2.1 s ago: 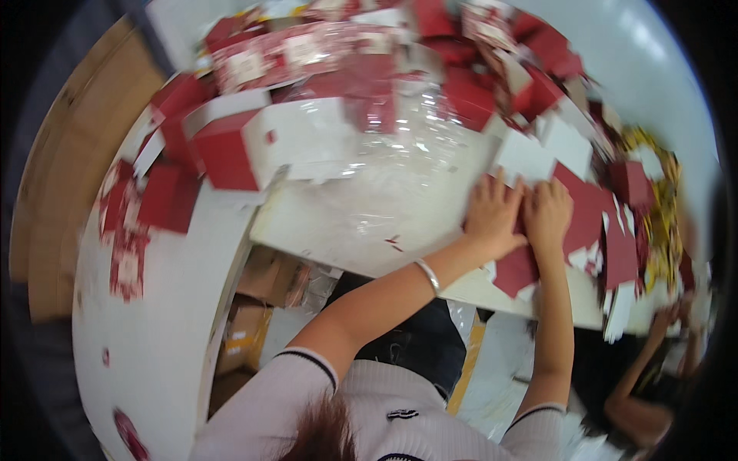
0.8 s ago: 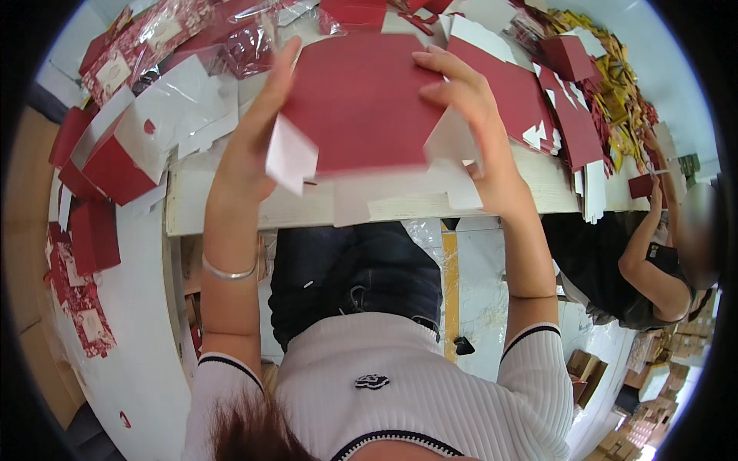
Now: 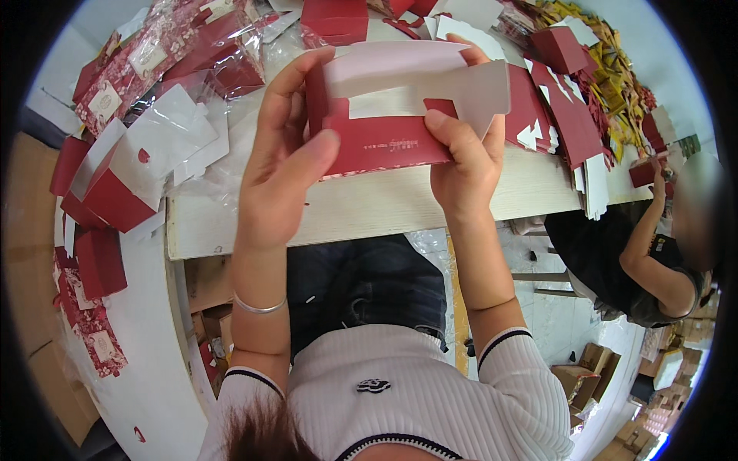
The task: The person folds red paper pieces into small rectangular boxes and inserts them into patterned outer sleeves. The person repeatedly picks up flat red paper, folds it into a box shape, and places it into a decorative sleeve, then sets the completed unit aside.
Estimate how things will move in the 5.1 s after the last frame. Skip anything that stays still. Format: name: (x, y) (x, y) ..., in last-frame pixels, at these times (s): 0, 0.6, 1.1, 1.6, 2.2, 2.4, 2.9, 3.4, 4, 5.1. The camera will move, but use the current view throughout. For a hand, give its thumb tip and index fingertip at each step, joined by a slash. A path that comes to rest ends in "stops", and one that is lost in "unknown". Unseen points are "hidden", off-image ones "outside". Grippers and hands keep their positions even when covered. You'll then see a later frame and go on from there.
red floral gift box: (392, 109) (370, 137) (372, 131) (366, 142) (403, 104) (344, 119) (320, 183) (294, 174) (344, 164) (342, 162)
red ribbon: hidden hidden hidden hidden hidden hidden (409, 33) (409, 33) (398, 22) (445, 124)
left hand: (325, 145)/(312, 50) (326, 152)/(317, 109) (352, 134)/(338, 83) (301, 113)/(293, 77) (364, 185)/(326, 125) (241, 151)/(296, 112) (284, 197)/(321, 171) (262, 215)/(290, 179) (316, 194)/(326, 196) (393, 185)/(394, 166)
right hand: (433, 121)/(455, 43) (423, 128)/(410, 87) (405, 137)/(401, 92) (418, 161)/(408, 138) (436, 177)/(473, 97) (411, 175)/(422, 147) (356, 204)/(343, 165) (334, 232)/(326, 207) (408, 25)/(410, 21) (472, 91)/(466, 46)

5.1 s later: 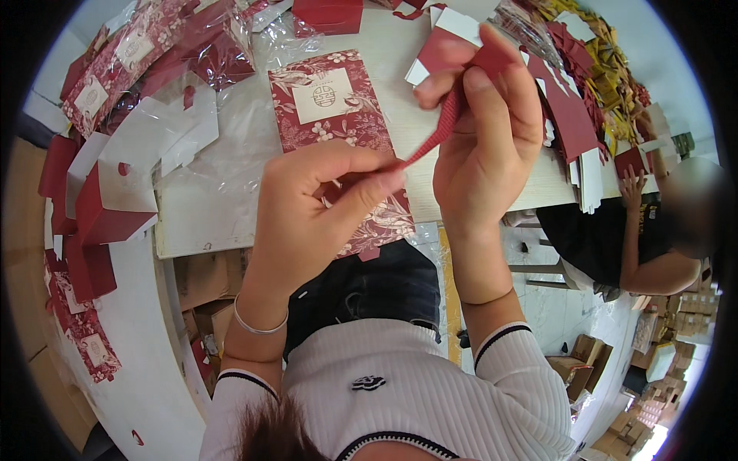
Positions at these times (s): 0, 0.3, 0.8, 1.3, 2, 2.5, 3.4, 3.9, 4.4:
red floral gift box: (337, 144) (337, 144) (337, 144) (337, 144) (337, 144) (337, 156) (349, 164) stops
red ribbon: (447, 115) (391, 147) (378, 172) (385, 175) (359, 147) (338, 142) (354, 134) (345, 128) (350, 127)
left hand: (391, 179)/(391, 158) (359, 156)/(366, 139) (344, 167)/(361, 140) (356, 169)/(361, 150) (300, 175)/(288, 177) (340, 181)/(339, 152) (307, 169)/(336, 155) (326, 160)/(336, 160) (326, 159)/(339, 159)
right hand: (477, 82)/(472, 34) (438, 154)/(399, 118) (393, 189)/(379, 159) (393, 190)/(384, 152) (379, 163)/(365, 150) (358, 139)/(352, 132) (358, 139)/(352, 135) (352, 138)/(347, 134) (359, 131)/(352, 125)

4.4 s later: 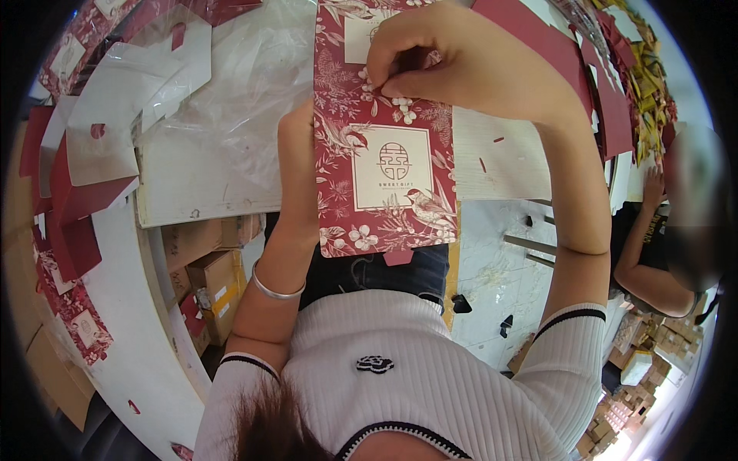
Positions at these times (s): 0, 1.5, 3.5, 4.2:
red ribbon: (394, 75) (378, 42) hidden hidden
red floral gift box: hidden hidden outside (424, 27)
left hand: (349, 111)/(366, 112) (349, 103)/(352, 63) (510, 56)/outside (339, 9)/outside
right hand: (402, 82)/(393, 73) outside outside (444, 199)/(395, 90)

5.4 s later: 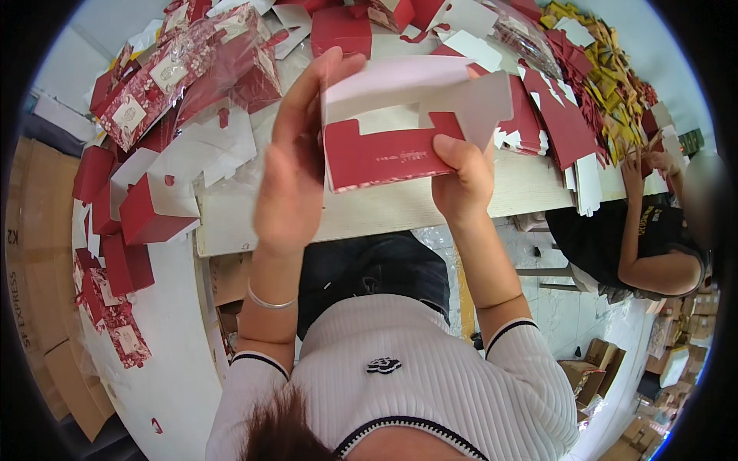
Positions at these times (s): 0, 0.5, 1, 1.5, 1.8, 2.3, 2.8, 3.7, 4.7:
red floral gift box: (404, 124) (391, 149) (369, 155) (366, 148) (369, 150) (370, 132) (353, 128) (370, 161) (360, 142)
left hand: (326, 144)/(315, 51) (344, 157)/(336, 84) (332, 146)/(328, 119) (336, 128)/(332, 118) (354, 154)/(342, 118) (348, 138)/(353, 104) (348, 160)/(318, 103) (314, 161)/(353, 162) (359, 147)/(369, 141)
right hand: (443, 141)/(448, 68) (417, 152)/(429, 81) (407, 152)/(404, 103) (395, 144)/(392, 110) (408, 151)/(404, 122) (389, 138)/(385, 107) (393, 201)/(385, 164) (389, 172)/(376, 156) (422, 42)/(418, 31)

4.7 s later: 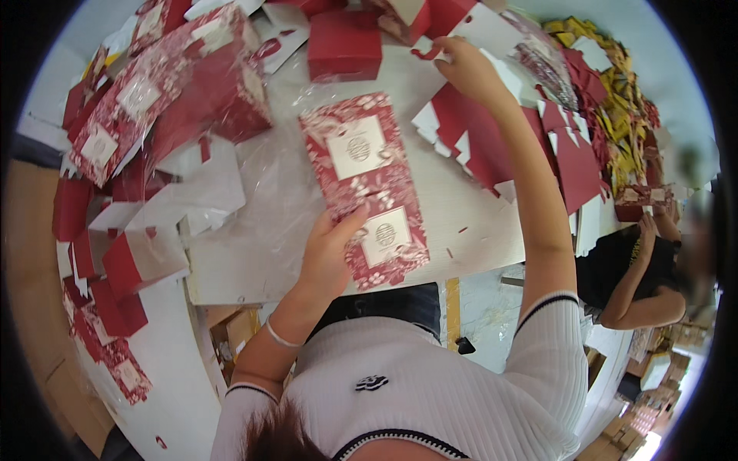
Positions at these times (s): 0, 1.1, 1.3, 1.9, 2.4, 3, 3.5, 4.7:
red floral gift box: (363, 190) (389, 212) (389, 212) (389, 212) (389, 212) (389, 212) (375, 208) (382, 236)
red ribbon: (428, 52) (422, 211) (441, 214) (420, 220) (423, 210) (435, 209) (396, 207) (388, 231)
left hand: (364, 204)/(373, 192) (390, 182)/(387, 168) (363, 179)/(357, 180) (406, 194)/(411, 178) (407, 209)/(407, 196) (357, 247)/(358, 247) (389, 234)/(390, 218) (372, 238)/(382, 234)
right hand: (438, 63)/(434, 48) (439, 214)/(427, 204) (490, 239)/(476, 220) (426, 227)/(421, 226) (424, 218)/(421, 222) (437, 211)/(434, 202) (411, 210)/(406, 203) (403, 224)/(396, 222)

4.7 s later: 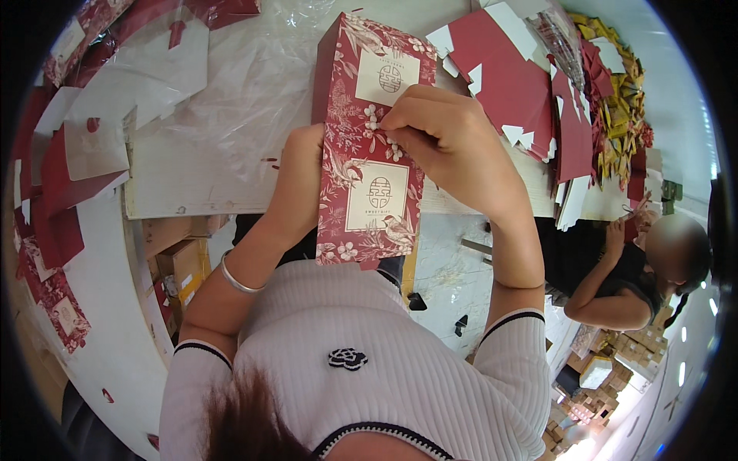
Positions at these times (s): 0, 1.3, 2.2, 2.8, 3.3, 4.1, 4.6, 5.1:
red floral gift box: (371, 138) (419, 141) (314, 124) (640, 112) (628, 77) stops
red ribbon: (384, 129) (398, 106) (367, 19) hidden hidden hidden hidden hidden
red floral gift box: hidden hidden (568, 91) (568, 91) (536, 72) (602, 139) (711, 246) (584, 142)
left hand: (356, 143)/(368, 142) (309, 180)/(309, 147) (293, 89)/(285, 35) (333, 53)/(337, 17) (435, 106)/(444, 67) (454, 56)/outside (304, 71)/outside (422, 144)/outside
right hand: (400, 130)/(393, 124) (412, 96)/(388, 83) (424, 168)/(452, 63) (608, 72)/(597, 64) (509, 32)/(523, 41) outside (493, 163)/(561, 54) (525, 128)/(524, 36)

